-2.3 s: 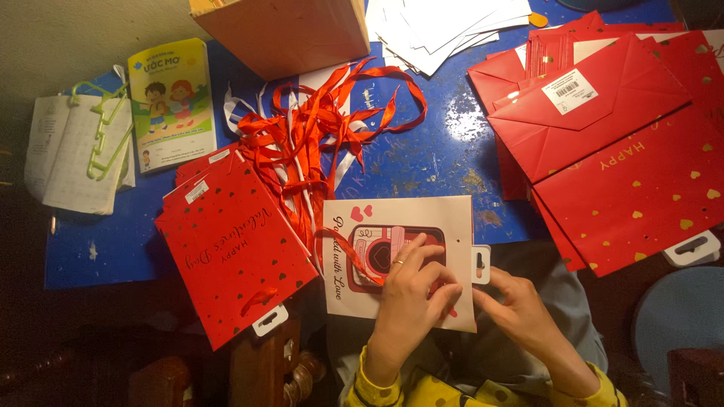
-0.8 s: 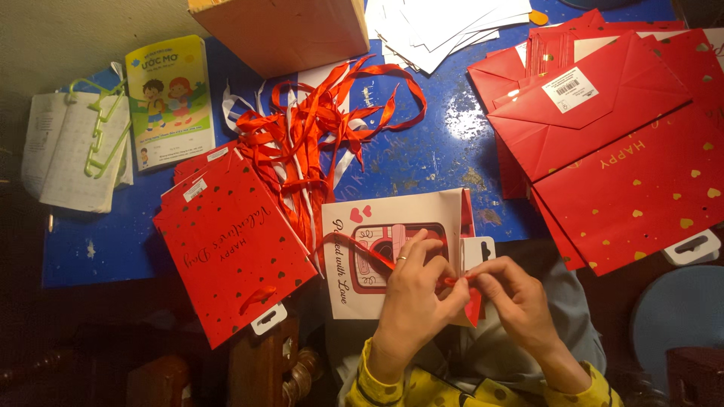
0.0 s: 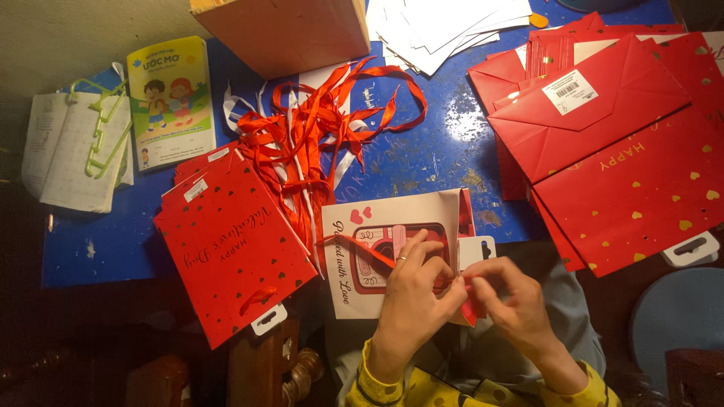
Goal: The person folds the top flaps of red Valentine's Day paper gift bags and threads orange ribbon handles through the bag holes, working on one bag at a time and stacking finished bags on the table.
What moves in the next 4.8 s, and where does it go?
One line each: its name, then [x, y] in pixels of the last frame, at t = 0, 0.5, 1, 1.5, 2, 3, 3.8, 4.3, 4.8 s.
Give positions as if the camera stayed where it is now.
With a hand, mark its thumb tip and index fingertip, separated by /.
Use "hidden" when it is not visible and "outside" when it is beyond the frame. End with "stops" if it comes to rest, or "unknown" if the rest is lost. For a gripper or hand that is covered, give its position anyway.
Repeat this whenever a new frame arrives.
orange-red ribbon handle: [379, 257] [387, 253] [387, 252] [391, 253] [467, 274] [479, 298] [481, 298] stops
right hand: [477, 281]/[473, 274] [466, 290]/[462, 271] [470, 287]/[466, 280] [463, 293]/[463, 271] [486, 272]/[483, 264] [471, 293]/[464, 276] [473, 292]/[466, 276] [472, 283]/[472, 266] [476, 286]/[472, 278]

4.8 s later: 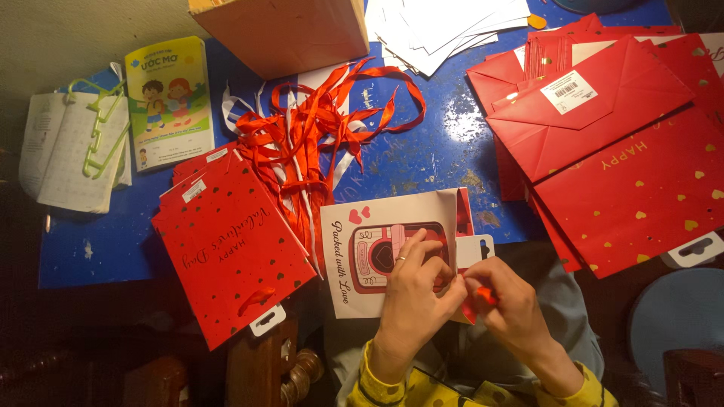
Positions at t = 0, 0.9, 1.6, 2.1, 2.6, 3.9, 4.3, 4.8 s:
white "Packed with Love" gift bag: [394, 257] [394, 257] [398, 257] [400, 257] [401, 257] [401, 258] [400, 258] [559, 188]
orange-red ribbon handle: [484, 295] [492, 292] [486, 296] [487, 296] [489, 300] [508, 281] [485, 284] [553, 306]
left hand: [458, 280]/[444, 278] [459, 280]/[445, 277] [465, 290]/[449, 277] [455, 284]/[446, 276] [457, 286]/[449, 279] [456, 281]/[448, 275] [456, 275]/[450, 269] [506, 324]/[499, 317]
right hand: [475, 287]/[471, 278] [475, 277]/[476, 273] [469, 288]/[473, 272] [473, 288]/[472, 264] [475, 292]/[470, 267] [505, 269]/[499, 262] [468, 282]/[461, 277] [589, 267]/[578, 275]

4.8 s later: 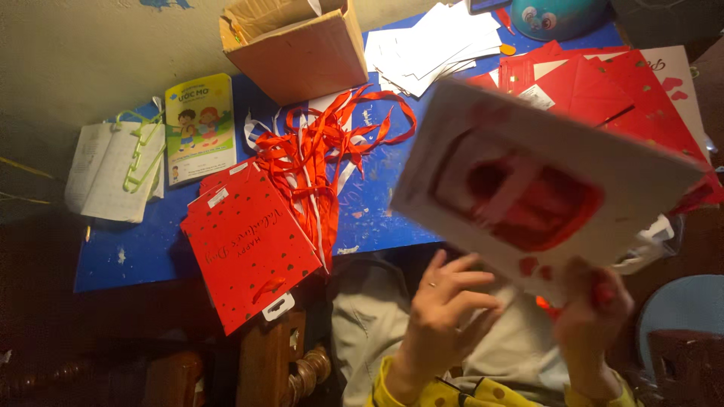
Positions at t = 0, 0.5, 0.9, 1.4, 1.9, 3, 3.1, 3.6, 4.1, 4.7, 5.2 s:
white "Packed with Love" gift bag: [537, 187] [596, 172] stops
orange-red ribbon handle: [549, 305] [562, 303] [511, 296] [466, 278] [446, 282] [336, 221] [336, 221] hidden hidden hidden hidden
red "Happy Valentine's Day" gift bag: [250, 249] [250, 249] [250, 249] [250, 249] [250, 249] [250, 249] [246, 251] [330, 250] [421, 228] [416, 231] [410, 231]
orange-red ribbon handle: [268, 287] [268, 287] [268, 287] [268, 287] [268, 287] hidden hidden hidden [471, 258] [466, 257] [465, 247]
left hand: [497, 312]/[490, 304] [548, 331]/[541, 321] [512, 305]/[503, 285] [452, 272]/[451, 266] [402, 250]/[407, 243] [342, 278]/[305, 248] [331, 273]/[306, 252] [388, 273]/[386, 249] [478, 266]/[471, 251] [465, 250]/[458, 250] [464, 254]/[458, 250]
right hand: [580, 267]/[571, 275] [627, 265]/[607, 270] [539, 289]/[500, 269] [474, 289]/[468, 267] [478, 271]/[465, 268] [439, 295]/[426, 291] [432, 301]/[421, 297] [404, 325]/[399, 274] [492, 259]/[480, 262] [485, 264]/[497, 237] [486, 255]/[495, 223]

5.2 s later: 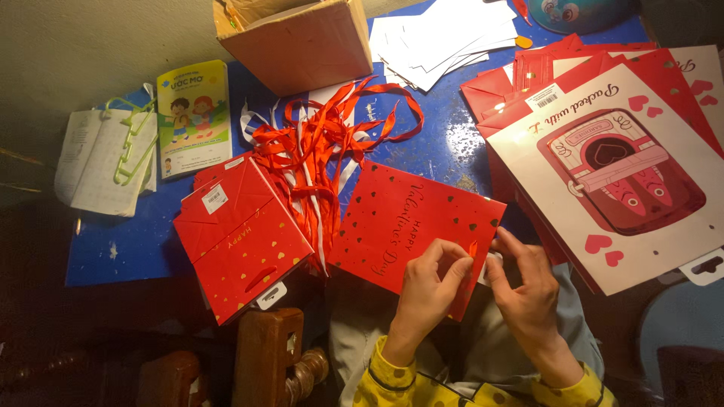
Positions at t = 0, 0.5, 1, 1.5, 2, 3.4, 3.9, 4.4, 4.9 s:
red "Happy Valentine's Day" gift bag: [415, 239] [404, 241] [405, 238] [404, 252] stops
orange-red ribbon handle: [471, 253] [458, 240] [448, 239] [449, 240] [442, 239] [441, 251] [444, 256] [441, 240] [444, 246]
left hand: [469, 258]/[462, 253] [460, 242]/[453, 232] [449, 245]/[443, 238] [448, 245]/[444, 240] [435, 238]/[432, 236] [443, 232]/[439, 228] [446, 231]/[439, 229] [461, 247]/[437, 200] [450, 235]/[443, 230]
right hand: [490, 259]/[501, 227] [486, 249]/[481, 222] [461, 248]/[463, 240] [470, 245]/[468, 250] [472, 246]/[467, 241] stops

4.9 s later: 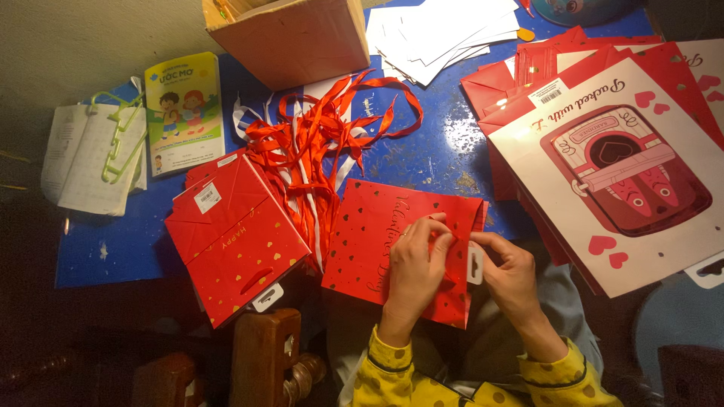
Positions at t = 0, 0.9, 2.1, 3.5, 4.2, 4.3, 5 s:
left hand: [449, 233]/[442, 227] [449, 238]/[444, 236] [452, 241]/[445, 239] [457, 247]/[450, 242] [460, 250]/[458, 239] stops

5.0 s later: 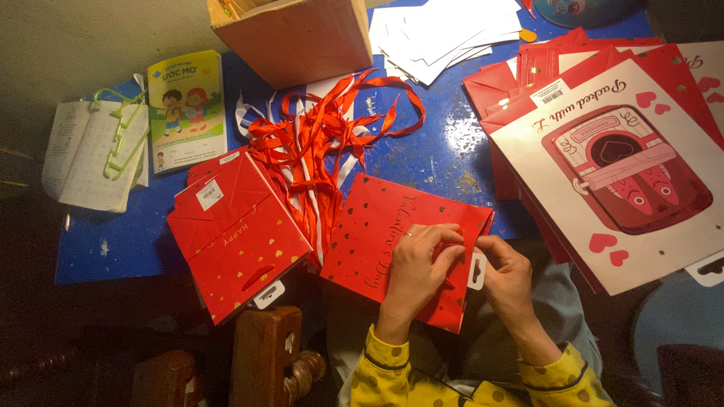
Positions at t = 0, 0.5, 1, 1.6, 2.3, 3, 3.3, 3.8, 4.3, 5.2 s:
orange-red ribbon handle: [445, 249] [439, 276] [429, 281] [378, 232] [379, 232] [380, 234] [381, 234] [381, 236] [422, 300] [438, 275]
left hand: [460, 247]/[456, 238] [444, 230]/[440, 226] [388, 229]/[379, 210] [462, 275]/[449, 266] [450, 274]/[441, 266] [451, 273]/[443, 268] [451, 271]/[442, 266] [453, 274]/[444, 267] [411, 312]/[412, 305] [442, 254]/[440, 241]
right hand: [471, 251]/[467, 243] [474, 260]/[472, 238] [483, 256]/[484, 238] [483, 231]/[479, 212] [466, 290]/[463, 274] [464, 286]/[462, 275] [463, 286]/[464, 275] [468, 281]/[469, 269] [481, 279]/[480, 274] [466, 256]/[467, 253]

